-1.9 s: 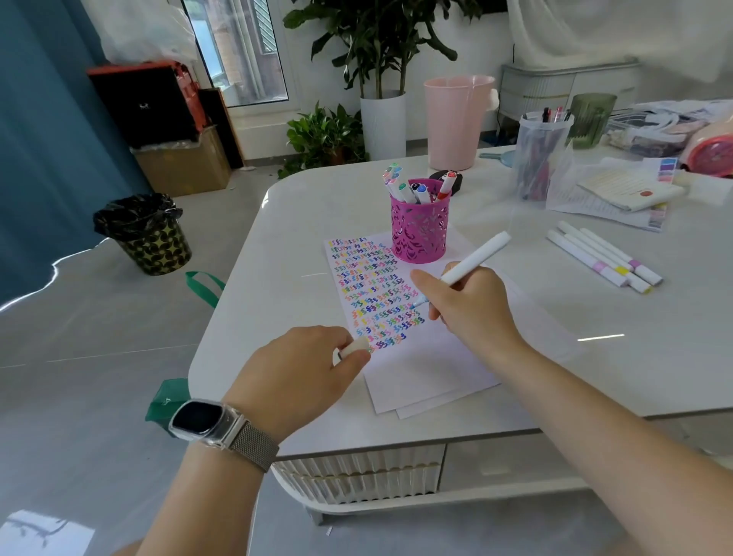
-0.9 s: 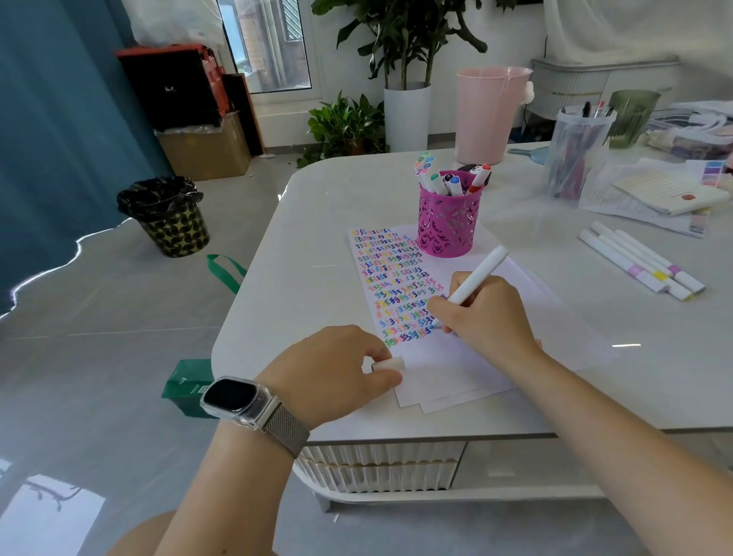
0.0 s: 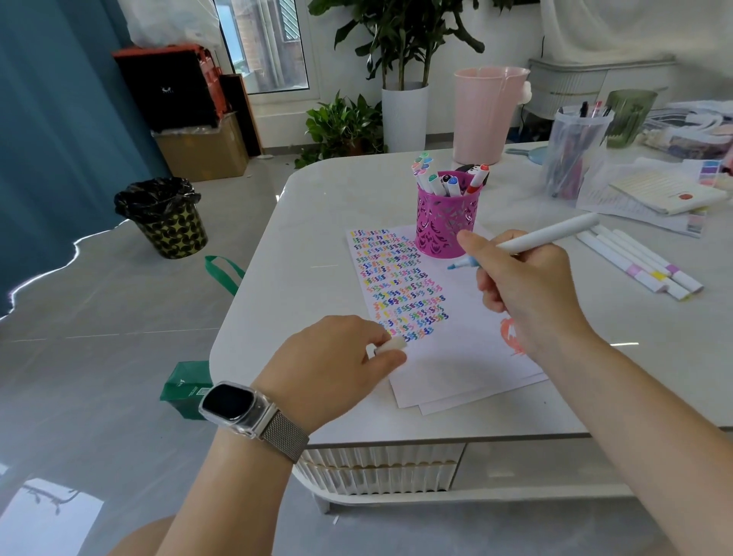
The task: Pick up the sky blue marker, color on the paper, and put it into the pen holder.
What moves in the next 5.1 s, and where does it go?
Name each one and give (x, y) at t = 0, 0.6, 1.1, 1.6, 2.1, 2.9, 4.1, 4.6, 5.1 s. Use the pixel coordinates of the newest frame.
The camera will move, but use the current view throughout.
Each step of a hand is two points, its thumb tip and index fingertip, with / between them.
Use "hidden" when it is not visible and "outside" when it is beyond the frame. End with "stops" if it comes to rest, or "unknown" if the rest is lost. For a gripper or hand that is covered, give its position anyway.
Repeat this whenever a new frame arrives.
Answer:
sky blue marker: (525, 242) (520, 268) (503, 278) (513, 276) (507, 291) (494, 251) (520, 157) (456, 182) (460, 181)
left hand: (407, 341)/(392, 356) (425, 307)/(411, 314) (444, 328)/(434, 335) (443, 297)/(450, 314) (438, 309)/(440, 314) (451, 275)/(469, 283) (400, 346)/(386, 351) (400, 350)/(390, 344) (408, 353)/(392, 343)
right hand: (462, 232)/(482, 260) (460, 261)/(455, 280) (444, 262)/(467, 299) (441, 262)/(495, 290) (434, 282)/(495, 307) (476, 224)/(500, 209) (530, 150)/(549, 121) (461, 207)/(462, 153) (556, 244)/(566, 227)

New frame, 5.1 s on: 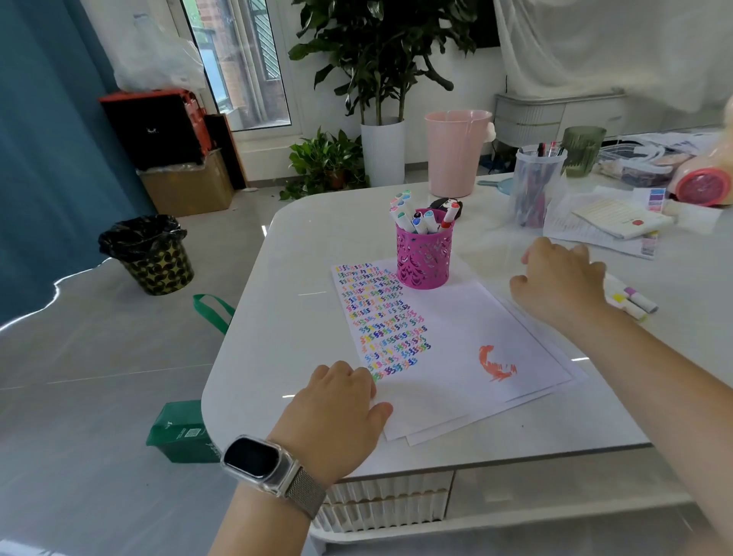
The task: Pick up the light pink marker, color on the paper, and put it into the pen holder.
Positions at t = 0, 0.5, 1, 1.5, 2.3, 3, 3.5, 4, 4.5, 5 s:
light pink marker: (607, 300) (607, 300) (554, 297) (541, 285) (522, 311) (594, 339) (600, 327) (645, 308) (622, 301) (638, 288)
left hand: (393, 386)/(378, 377) (388, 386)/(377, 379) (387, 389)/(377, 379) (408, 353)/(390, 333) (443, 352)/(425, 339) (487, 384)/(438, 410) (503, 361)/(464, 398) (494, 340)/(458, 376) (494, 346)/(458, 376) (482, 349)/(466, 355)
right hand: (524, 274)/(532, 258) (552, 307)/(572, 266) (543, 309)/(528, 266) (530, 289)/(504, 283) (442, 278)/(430, 293) (490, 262)/(530, 316) (505, 254)/(553, 299) (521, 252)/(569, 289) (513, 255)/(566, 288) (497, 256)/(547, 286)

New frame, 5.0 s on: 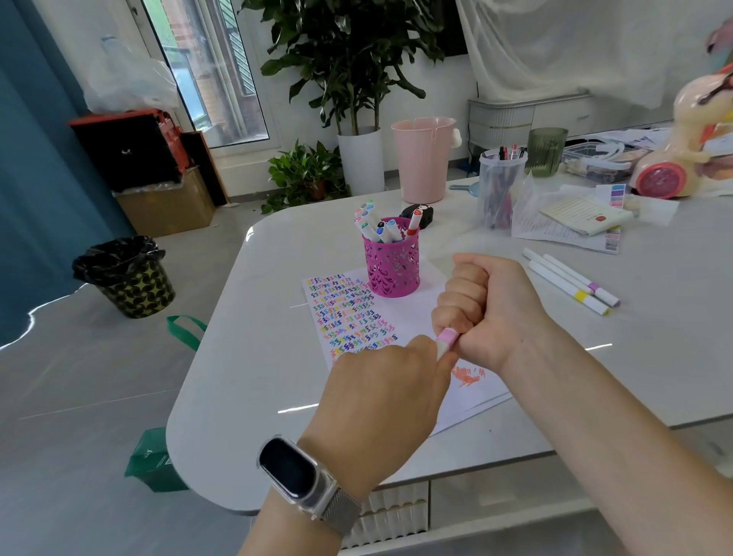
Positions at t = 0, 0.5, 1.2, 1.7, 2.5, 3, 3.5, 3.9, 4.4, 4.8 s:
light pink marker: (460, 315) (577, 252) (515, 289) (423, 314) (415, 332) (417, 331) (448, 294) (426, 307) (399, 325) (383, 347)
left hand: (439, 358)/(423, 365) (335, 396)/(312, 417) (360, 379)/(333, 409) (367, 388)/(335, 424) (361, 415)/(326, 433) (359, 408)/(328, 434) (348, 388)/(336, 415) (355, 347)/(349, 361) (365, 358)/(372, 359) (352, 354)/(373, 363)
right hand: (453, 263)/(499, 290) (588, 190)/(630, 225) (499, 231)/(461, 236) (383, 329)/(403, 334) (392, 339)/(414, 346) (394, 343)/(420, 347) (411, 283)/(419, 301) (402, 292)/(403, 314) (372, 315)/(401, 333) (361, 339)/(372, 354)

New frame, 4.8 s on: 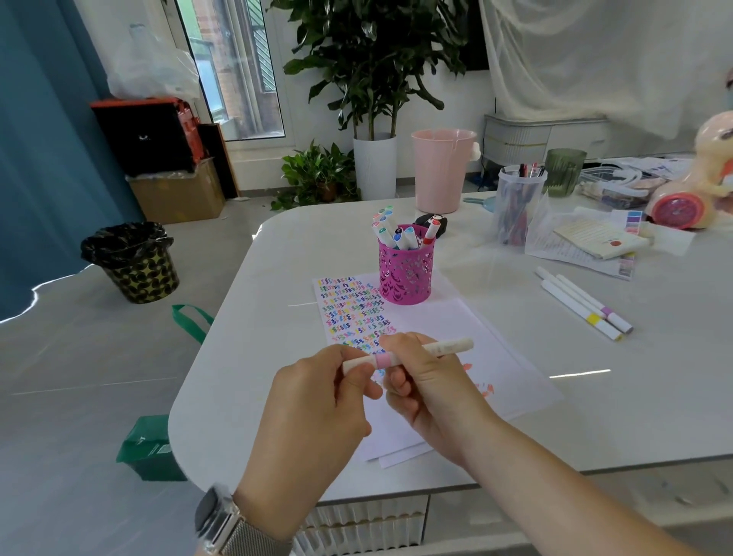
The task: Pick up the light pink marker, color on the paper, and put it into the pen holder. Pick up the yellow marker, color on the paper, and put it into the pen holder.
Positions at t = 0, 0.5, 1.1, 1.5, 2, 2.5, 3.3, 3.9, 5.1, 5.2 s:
light pink marker: (408, 355) (400, 359) (405, 335) (367, 340) (470, 200) (402, 243) stops
yellow marker: (580, 310) (580, 310) (580, 310) (580, 310) (580, 310) (580, 310) (554, 324) (454, 311) (479, 340) (475, 339)
left hand: (367, 359)/(389, 370) (363, 361)/(379, 374) (393, 358)/(404, 388) (365, 332)/(371, 375) (372, 392)/(360, 360) (366, 415)/(350, 381) (358, 397)/(346, 362) (387, 376)/(371, 332) (474, 397)/(422, 419) (475, 386)/(421, 419)
right hand: (375, 344)/(387, 361) (368, 347)/(381, 370) (372, 325)/(393, 350) (378, 342)/(350, 325) (480, 186)/(512, 166) (404, 243)/(399, 212) (558, 327)/(560, 303) (416, 310)/(435, 318) (474, 272)/(518, 309) (465, 282)/(509, 309)

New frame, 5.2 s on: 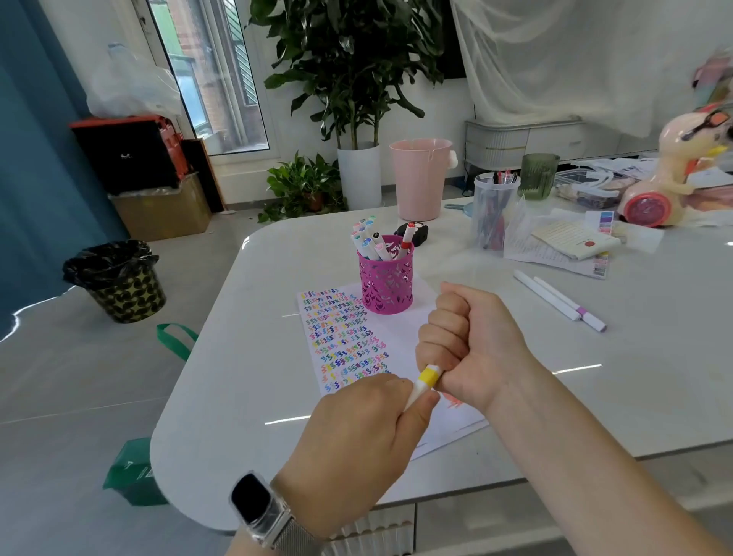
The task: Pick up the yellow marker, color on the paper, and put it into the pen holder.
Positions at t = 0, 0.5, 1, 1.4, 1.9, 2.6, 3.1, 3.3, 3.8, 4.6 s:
yellow marker: (444, 349) (422, 361) (408, 357) (471, 323) (425, 329) (413, 352) (412, 350) (413, 348) (462, 310) (409, 341)
left hand: (445, 395)/(396, 430) (421, 394)/(379, 433) (403, 388)/(369, 458) (342, 363)/(343, 405) (342, 390)/(322, 418) (349, 406)/(318, 449) (347, 404)/(312, 452) (349, 405)/(313, 451) (346, 379)/(327, 408) (346, 370)/(343, 390)
right hand: (437, 291)/(478, 317) (416, 311)/(454, 320) (429, 292)/(471, 311) (495, 264)/(485, 292) (386, 326)/(416, 339) (387, 354)/(409, 364) (387, 352)/(412, 360) (387, 352)/(414, 358) (414, 281)/(437, 299) (388, 325)/(377, 348)

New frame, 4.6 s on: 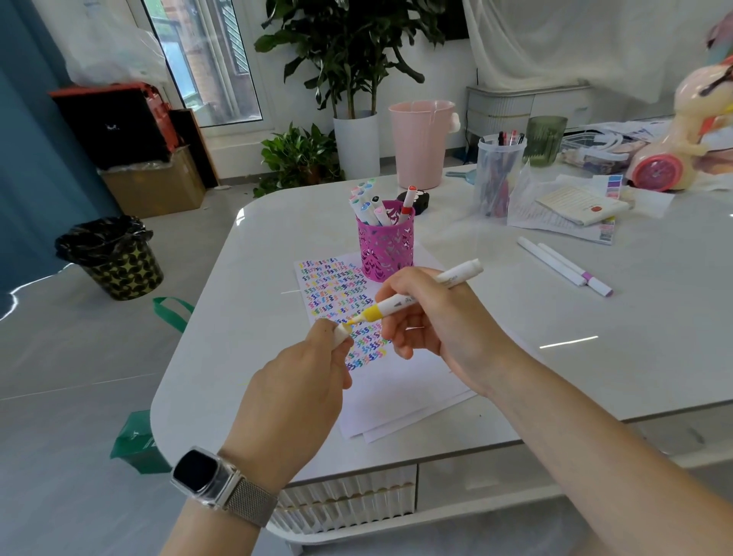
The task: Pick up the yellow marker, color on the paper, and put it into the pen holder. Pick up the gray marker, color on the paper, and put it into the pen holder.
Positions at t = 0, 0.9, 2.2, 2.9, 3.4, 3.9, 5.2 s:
yellow marker: (415, 293) (405, 316) (386, 274) (383, 272) (439, 184) (378, 215) (382, 212)
gray marker: (551, 261) (551, 261) (551, 261) (551, 261) (551, 261) (551, 261) (498, 278)
left hand: (347, 333)/(344, 354) (384, 360)/(368, 411) (376, 318)/(380, 376) (394, 350)/(380, 338) (362, 402)/(330, 321) (367, 410)/(334, 331) (369, 413)/(338, 343)
right hand: (390, 287)/(379, 310) (359, 327)/(411, 327) (346, 288)/(361, 296) (375, 280)/(368, 227) (460, 184)/(484, 159) (391, 226)/(381, 185) (495, 284)/(493, 293)

